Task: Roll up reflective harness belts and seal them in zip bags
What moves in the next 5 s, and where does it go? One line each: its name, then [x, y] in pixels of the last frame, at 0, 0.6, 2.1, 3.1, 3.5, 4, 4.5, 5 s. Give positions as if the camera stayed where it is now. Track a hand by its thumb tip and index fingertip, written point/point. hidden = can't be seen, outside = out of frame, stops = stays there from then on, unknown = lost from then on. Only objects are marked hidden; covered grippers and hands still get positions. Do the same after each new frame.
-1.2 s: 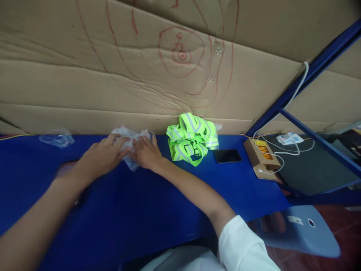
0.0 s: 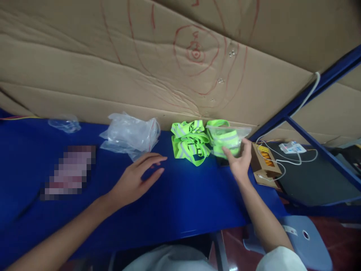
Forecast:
clear zip bag with red seal: [228, 141] [171, 174] [178, 177] [185, 178] [189, 185] [184, 182] [181, 173] [181, 180]
neon green reflective harness with black buckle: [226, 142] [174, 177] [180, 177] [177, 181] [181, 186] [178, 184] [174, 176] [175, 182]
loosely coiled neon green reflective harness: [218, 128] [222, 149] stops
left hand: [160, 170]/[167, 159] [158, 162]/[162, 167] [173, 187]/[168, 191] [177, 199]/[177, 163] [177, 197]/[182, 170] [175, 195]/[179, 169] [176, 190]/[174, 164] [176, 191]/[180, 174]
right hand: [224, 148]/[236, 138] [183, 178]/[184, 161] [186, 180]/[188, 185] [188, 176]/[192, 172] [203, 160]/[208, 156] [193, 177]/[195, 174] [196, 173]/[189, 161] [180, 193]/[177, 177]

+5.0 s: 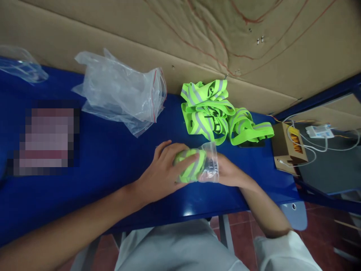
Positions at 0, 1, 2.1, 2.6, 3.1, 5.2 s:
clear zip bag with red seal: [199, 165] [178, 139] [183, 150] [181, 147] [196, 139] [136, 102]
neon green reflective harness with black buckle: [190, 166] [227, 103] stops
left hand: [189, 175]/[196, 157] [172, 151]/[166, 132] [171, 140]/[167, 142] [157, 130]/[158, 121] [167, 142]/[176, 137] [151, 109]/[150, 95]
right hand: [197, 180]/[192, 161] [289, 100]/[276, 92] [209, 162]/[205, 159] [216, 155]/[209, 155] [226, 149]/[227, 142] [195, 175]/[192, 175]

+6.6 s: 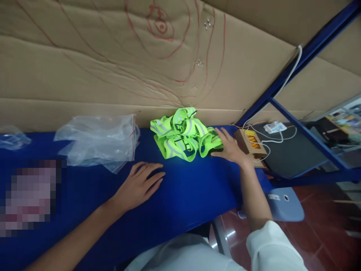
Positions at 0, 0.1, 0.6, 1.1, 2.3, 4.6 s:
neon green reflective harness with black buckle: [186, 126] [188, 128] [174, 183] [145, 188] [156, 208] [167, 180]
loosely coiled neon green reflective harness: [211, 142] [208, 140] [203, 132] stops
left hand: [158, 179]/[165, 176] [156, 179]/[163, 177] [151, 179]/[168, 172] [139, 170]/[146, 161] [147, 192]/[152, 192] [134, 182]/[146, 170]
right hand: [214, 151]/[217, 129] [215, 145]/[213, 133] [202, 180]/[199, 170] [182, 189]/[185, 183] unknown

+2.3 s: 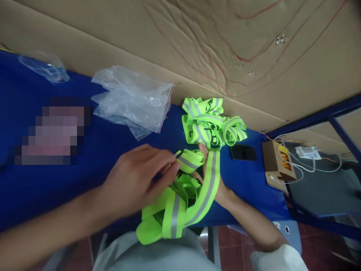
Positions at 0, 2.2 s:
neon green reflective harness with black buckle: [179, 196] [191, 168]
left hand: [175, 173]/[178, 175] [164, 157]/[175, 147]

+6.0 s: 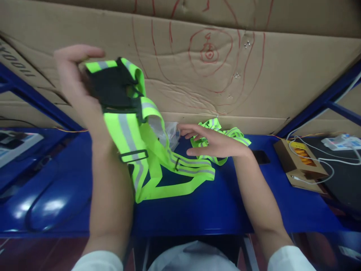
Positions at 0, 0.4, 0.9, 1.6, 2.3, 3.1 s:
neon green reflective harness with black buckle: hidden [172, 152] [176, 157] [188, 161] [182, 175] [192, 169]
right hand: [189, 155]/[176, 128] [180, 133]/[179, 107] [189, 126]/[188, 112] [200, 120]/[200, 109] [175, 159]/[170, 135] [198, 136]/[192, 131]

